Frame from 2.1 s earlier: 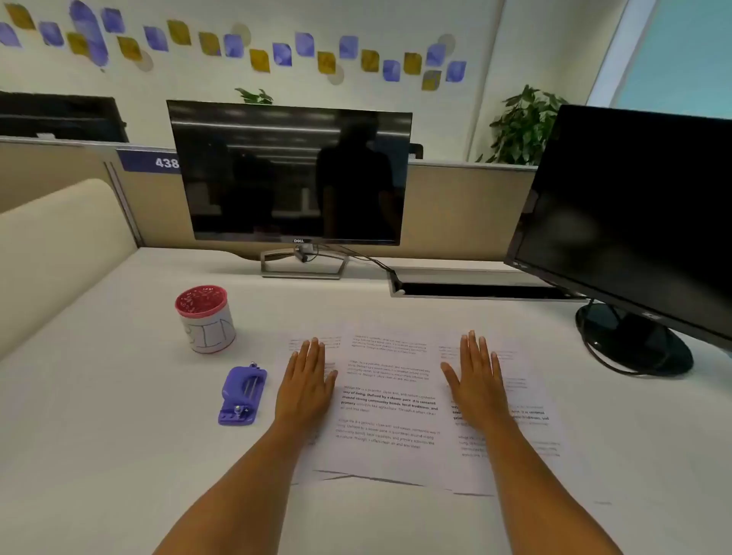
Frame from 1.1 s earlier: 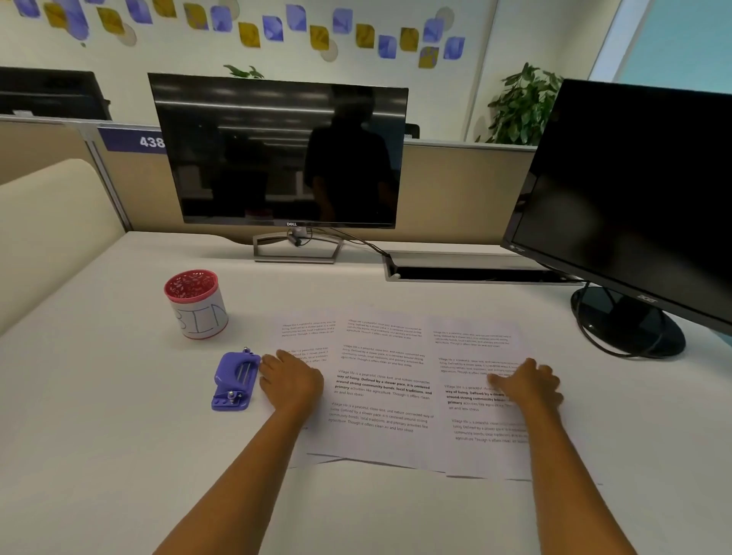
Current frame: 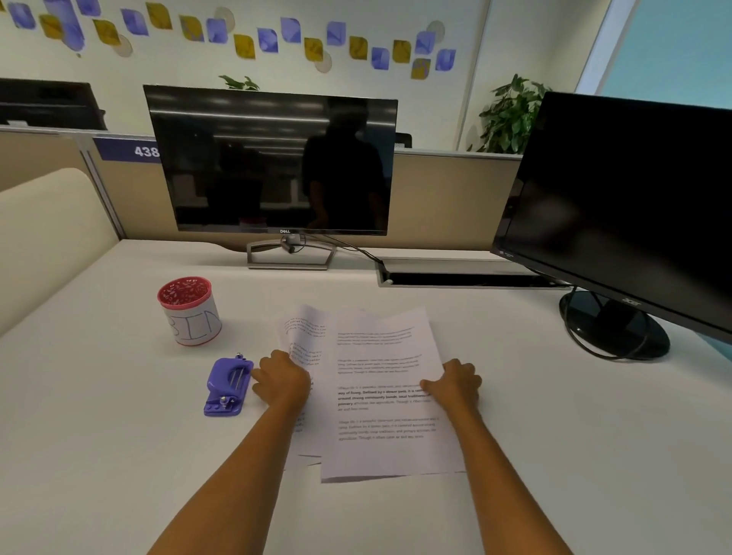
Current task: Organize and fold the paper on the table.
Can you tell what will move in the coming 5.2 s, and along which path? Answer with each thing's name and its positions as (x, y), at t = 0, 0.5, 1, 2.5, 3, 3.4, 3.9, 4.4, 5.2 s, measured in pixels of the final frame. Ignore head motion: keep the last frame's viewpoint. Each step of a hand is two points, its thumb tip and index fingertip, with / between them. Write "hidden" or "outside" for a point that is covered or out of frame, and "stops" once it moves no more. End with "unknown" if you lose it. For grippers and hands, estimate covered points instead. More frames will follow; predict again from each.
stack of printed white paper: (380, 392) (365, 392) (363, 393) (372, 399) (384, 297) (384, 307) (384, 308) (342, 255) (389, 320)
left hand: (305, 371)/(282, 360) (303, 368)/(278, 351) (297, 369)/(281, 358) (328, 384)/(322, 382) (348, 301)/(340, 287) (342, 299)/(342, 291) (342, 302)/(343, 294) (313, 275)/(319, 260) (293, 303)/(292, 290)
right hand: (420, 380)/(447, 370) (409, 384)/(438, 370) (412, 381)/(435, 367) (405, 385)/(407, 378) (409, 301)/(416, 293) (408, 314)/(412, 308) (416, 315)/(415, 305) (456, 292)/(453, 280) (447, 317)/(447, 307)

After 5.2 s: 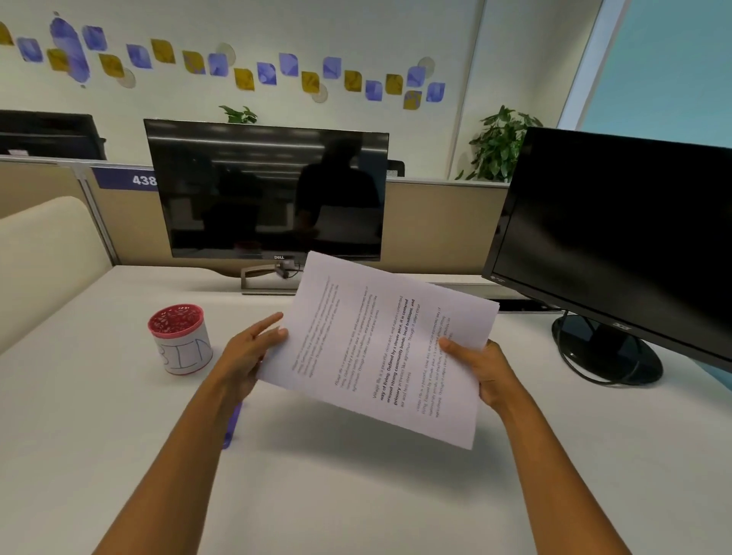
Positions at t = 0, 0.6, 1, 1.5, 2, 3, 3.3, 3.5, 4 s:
stack of printed white paper: (381, 348) (380, 351) (378, 344) (379, 347) (381, 332) (387, 316) (382, 326) (383, 331) (347, 300)
left hand: (285, 332)/(284, 318) (318, 340)/(315, 341) (314, 331)/(313, 334) (311, 340)/(312, 339) (330, 348)/(325, 346) (348, 317)/(348, 311) (341, 322)/(343, 318) (343, 319)/(339, 313) (312, 310)/(312, 301)
right hand: (439, 344)/(439, 334) (433, 343)/(435, 337) (433, 342)/(442, 341) (440, 352)/(448, 341) (404, 354)/(404, 347) (410, 331)/(417, 329) (414, 340)/(421, 331) (414, 337)/(421, 328) (443, 341)/(455, 330)

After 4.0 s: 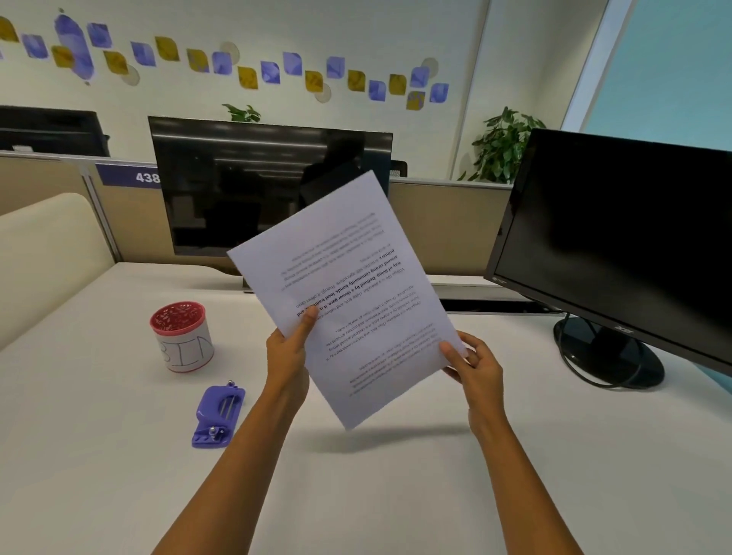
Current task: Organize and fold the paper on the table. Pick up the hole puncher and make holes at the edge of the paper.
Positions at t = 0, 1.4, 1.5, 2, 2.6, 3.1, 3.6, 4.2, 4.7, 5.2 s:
stack of printed white paper: (349, 300) (387, 329) (384, 345) (381, 347) (385, 338) (398, 349) (397, 369) (395, 374) (393, 371) (395, 368)
purple hole puncher: (218, 415) (218, 415) (218, 415) (218, 415) (218, 415) (218, 415) (223, 415) (248, 397) (287, 376) (296, 369)
left hand: (314, 309)/(314, 300) (325, 329)/(319, 319) (322, 329)/(315, 323) (313, 332)/(311, 330) (332, 351)/(324, 349) (286, 354)/(284, 343) (214, 396)/(204, 401) (242, 379)/(238, 382) (280, 361)/(281, 369) (286, 359)/(288, 365)
right hand: (445, 342)/(457, 331) (438, 345)/(449, 334) (441, 350)/(451, 339) (452, 351)/(460, 338) (412, 355)/(414, 345) (426, 359)/(428, 348) (425, 378)/(427, 366) (425, 381)/(422, 368) (427, 372)/(425, 354) (429, 368)/(428, 352)

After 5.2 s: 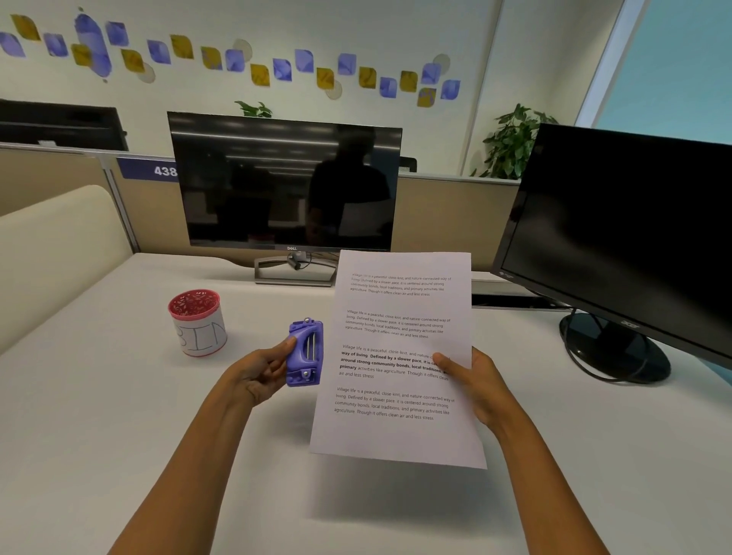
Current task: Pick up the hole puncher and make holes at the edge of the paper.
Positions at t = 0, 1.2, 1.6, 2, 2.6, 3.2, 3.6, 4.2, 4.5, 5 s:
purple hole puncher: (305, 352) (305, 343) (302, 341) (309, 338) (308, 335) (304, 333) (308, 335) stops
left hand: (296, 344)/(298, 350) (297, 332)/(300, 340) (293, 331)/(296, 338) (300, 329)/(304, 336) (299, 324)/(302, 328) (294, 324)/(299, 327) (300, 325)/(303, 327) (303, 324)/(308, 318) stops

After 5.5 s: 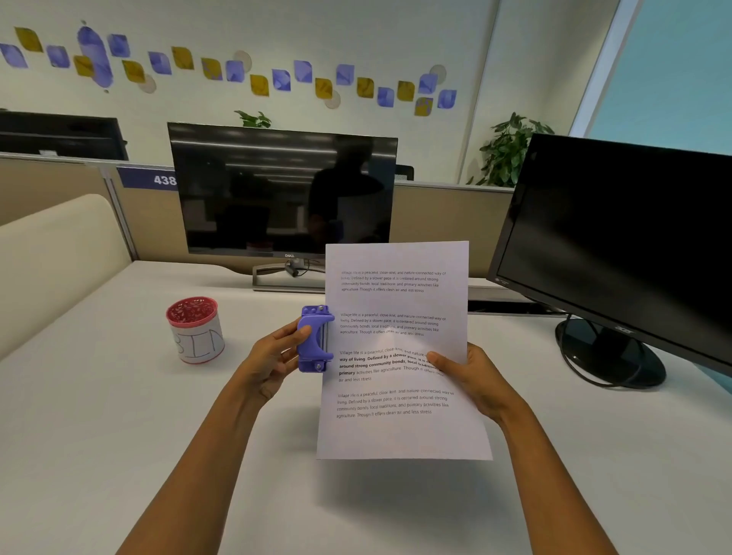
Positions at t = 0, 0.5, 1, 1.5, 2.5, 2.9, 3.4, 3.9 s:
stack of printed white paper: (399, 348) (396, 348) (395, 355) (392, 356) (396, 363) (395, 364) (416, 354) (434, 354)
purple hole puncher: (316, 339) (316, 339) (319, 339) (317, 340) (319, 341) (319, 343) (311, 346) (302, 370)
left hand: (307, 329)/(312, 322) (308, 329)/(313, 321) (309, 326)/(315, 325) (309, 328)/(312, 325) (312, 329)/(316, 325) (311, 331)/(315, 330) (300, 334)/(304, 337) (297, 355)/(297, 361)
right hand: (426, 353)/(423, 341) (423, 353)/(419, 339) (425, 362)/(419, 347) (422, 361)/(417, 348) (427, 357)/(421, 346) (426, 357)/(420, 348) (446, 346)/(444, 340) (463, 349)/(461, 342)

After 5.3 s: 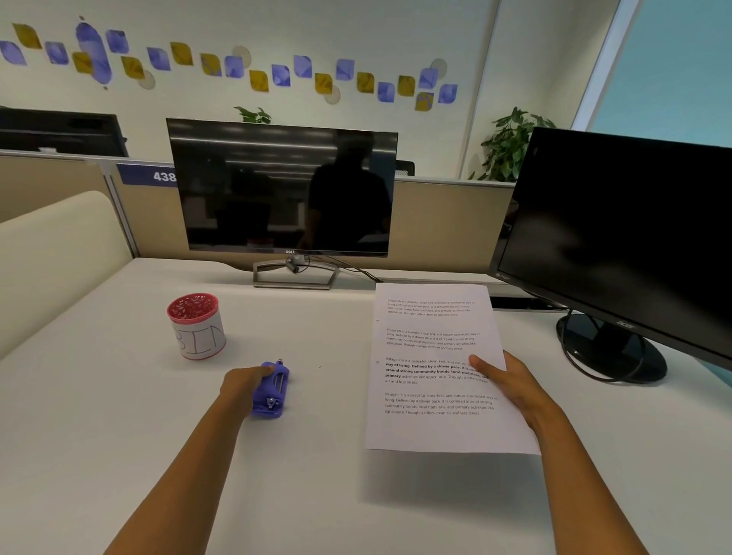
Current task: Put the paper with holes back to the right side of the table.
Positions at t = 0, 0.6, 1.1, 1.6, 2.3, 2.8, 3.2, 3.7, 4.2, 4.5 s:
stack of printed white paper: (441, 362) (440, 358) (440, 348) (441, 327) (482, 336) (492, 350) stops
left hand: (277, 372)/(262, 382) (254, 370)/(254, 375) (377, 341)/(379, 340) (385, 334)/(383, 327) (434, 355)/(433, 339) (455, 364)/(449, 350) (447, 366)/(455, 369) (439, 356)/(437, 349) (337, 345)/(342, 338) (285, 342)/(287, 340)
right hand: (469, 358)/(468, 351) (468, 354)/(466, 347) (469, 340)/(468, 333) (492, 356)/(491, 345) (533, 368)/(533, 354) (549, 377)/(546, 363) (546, 382)/(551, 365) (541, 370)/(542, 358) (419, 350)/(415, 347) (355, 360)/(353, 357)

